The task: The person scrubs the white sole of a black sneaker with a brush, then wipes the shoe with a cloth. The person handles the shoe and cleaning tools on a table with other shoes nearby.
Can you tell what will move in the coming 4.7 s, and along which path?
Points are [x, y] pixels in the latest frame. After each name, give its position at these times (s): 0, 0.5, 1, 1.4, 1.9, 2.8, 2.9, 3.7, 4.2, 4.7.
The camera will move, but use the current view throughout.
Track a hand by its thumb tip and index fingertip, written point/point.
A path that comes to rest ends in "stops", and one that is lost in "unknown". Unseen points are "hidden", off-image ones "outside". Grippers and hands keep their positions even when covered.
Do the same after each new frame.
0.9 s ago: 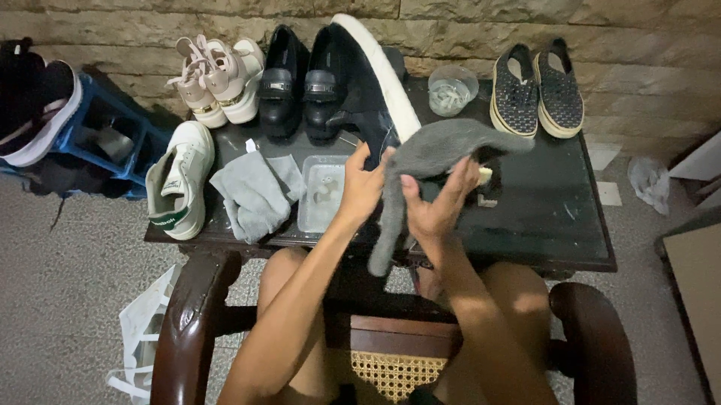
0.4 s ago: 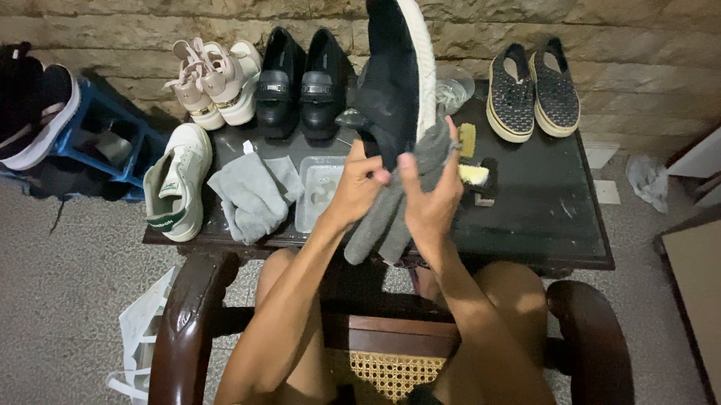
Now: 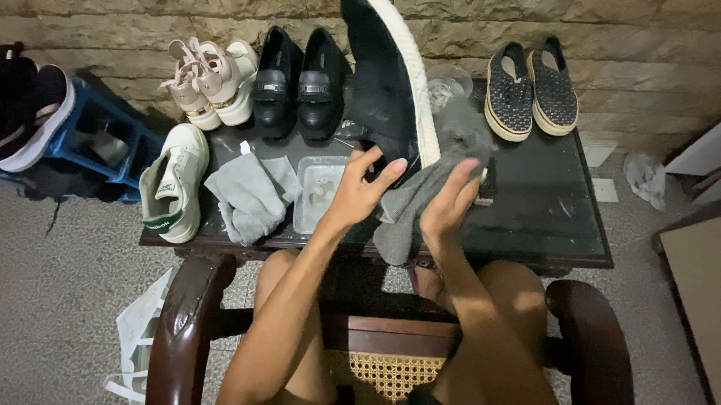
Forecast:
black sneaker with white sole: [389, 88] [377, 91] [373, 102] [417, 146] [411, 135] [314, 111] [336, 113] [321, 124] [354, 118] [391, 136]
dark gray cloth: [434, 180] [403, 188] [482, 163] [464, 142] [455, 140] [419, 177] [436, 161] [376, 195] [445, 178] [455, 159]
left hand: [400, 168]/[400, 154] [361, 131]/[391, 137] [366, 131]/[375, 125] [408, 182]/[403, 148] [400, 157]/[408, 141] [303, 135]/[324, 128] [315, 141]/[330, 137] [302, 118]/[338, 113] [308, 135]/[360, 123] [358, 172]/[376, 150]
right hand: [452, 159]/[481, 139] [437, 163]/[415, 162] [523, 156]/[514, 130] [465, 131]/[487, 98] [450, 142]/[460, 112] [483, 127]/[475, 139] [502, 145]/[490, 144] [414, 180]/[381, 199] [506, 159]/[493, 143] [518, 148]/[497, 119]

